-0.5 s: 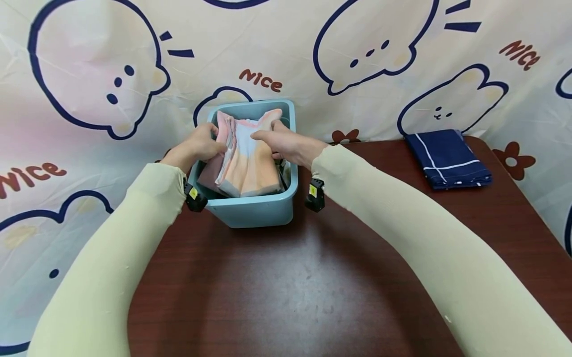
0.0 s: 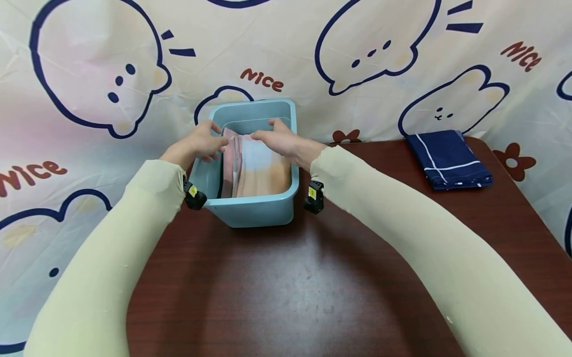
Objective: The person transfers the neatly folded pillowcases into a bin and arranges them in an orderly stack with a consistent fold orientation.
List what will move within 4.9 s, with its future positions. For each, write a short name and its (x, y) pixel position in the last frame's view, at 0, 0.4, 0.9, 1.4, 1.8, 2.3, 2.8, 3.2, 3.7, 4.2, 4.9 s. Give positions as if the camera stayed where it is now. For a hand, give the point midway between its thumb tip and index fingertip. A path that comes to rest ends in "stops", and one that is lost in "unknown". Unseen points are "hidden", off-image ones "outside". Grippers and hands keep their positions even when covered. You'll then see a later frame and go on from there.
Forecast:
left hand: (218, 137) (219, 134) (218, 136) (221, 138) (228, 142) (242, 148) (252, 153) (261, 158) (272, 170) (286, 179) (301, 192)
right hand: (255, 128) (249, 135) (249, 140) (252, 143) (257, 150) (265, 154) (275, 158) (288, 167) (304, 179) (317, 183) (335, 189)

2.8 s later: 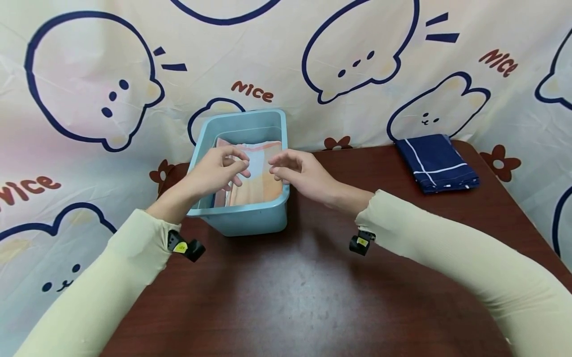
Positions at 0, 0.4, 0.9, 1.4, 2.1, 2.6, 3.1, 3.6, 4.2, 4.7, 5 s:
left hand: (243, 163) (251, 167) (262, 178) (276, 187) (291, 199) (302, 210) (316, 221) (325, 226) (333, 230) (339, 230) (345, 230)
right hand: (265, 166) (278, 174) (294, 186) (307, 189) (325, 195) (332, 198) (344, 200) (353, 199) (369, 196) (378, 196) (382, 195)

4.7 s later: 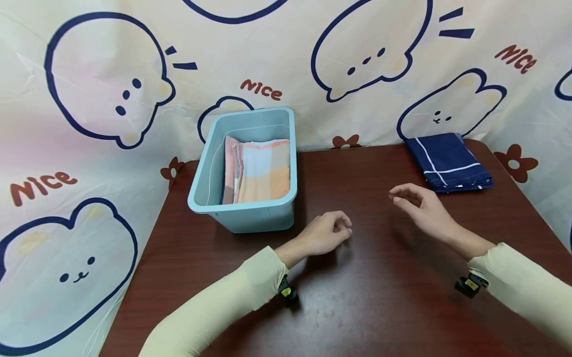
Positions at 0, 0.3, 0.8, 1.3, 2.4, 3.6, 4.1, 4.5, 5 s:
folded navy pillowcase with white stripes: (449, 162) (449, 162) (449, 162) (449, 162) (447, 161) (433, 186) (419, 198) stops
left hand: (346, 229) (352, 229) (361, 223) (365, 214) (366, 204) (367, 209) (366, 208) (366, 206) (369, 197)
right hand: (386, 195) (391, 195) (400, 192) (405, 187) (427, 182) (407, 210) (392, 227) (389, 224) (404, 201)

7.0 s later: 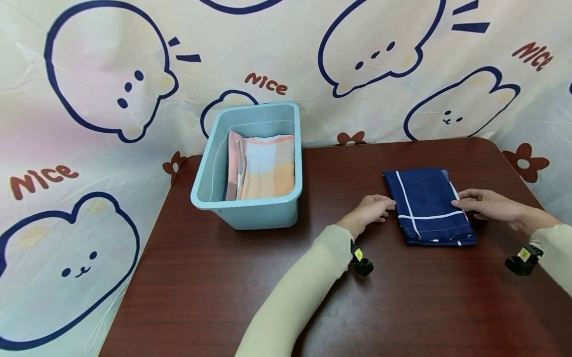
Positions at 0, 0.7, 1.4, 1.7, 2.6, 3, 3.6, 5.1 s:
folded navy pillowcase with white stripes: (428, 205) (432, 212) (435, 214) (435, 215) (435, 221) (433, 221) (431, 217) (429, 211)
left hand: (390, 203) (394, 205) (399, 205) (400, 209) (401, 214) (398, 213) (396, 210) (390, 201)
right hand: (450, 199) (443, 204) (445, 206) (445, 205) (443, 210) (440, 209) (440, 201) (439, 197)

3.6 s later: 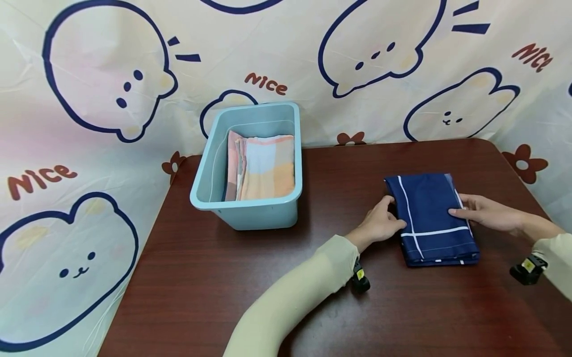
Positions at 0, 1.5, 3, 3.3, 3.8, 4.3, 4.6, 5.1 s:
folded navy pillowcase with white stripes: (431, 218) (429, 212) (408, 206) (401, 205) (388, 201) (375, 191) (365, 186) (346, 179)
left hand: (395, 211) (390, 202) (367, 194) (359, 193) (345, 190) (332, 179) (322, 174) (305, 165)
right hand: (440, 202) (439, 198) (419, 186) (413, 184) (401, 181) (389, 171) (381, 167) (360, 163)

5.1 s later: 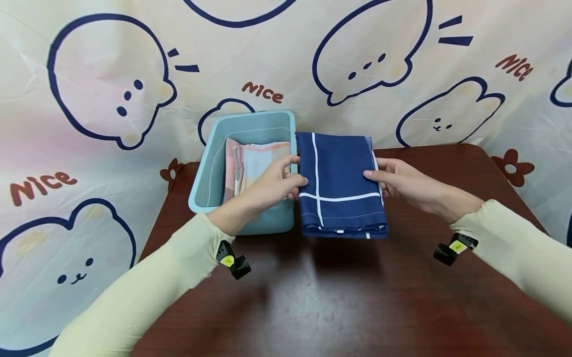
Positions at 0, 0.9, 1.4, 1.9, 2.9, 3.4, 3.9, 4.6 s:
folded navy pillowcase with white stripes: (341, 183) (308, 168) (289, 161) (268, 151) (252, 154) (244, 158) (248, 158) hidden
left hand: (300, 170) (269, 154) (252, 147) (232, 141) (217, 146) (212, 152) (216, 153) unknown
right hand: (354, 168) (325, 155) (309, 149) (291, 141) (272, 145) (264, 149) (263, 153) unknown

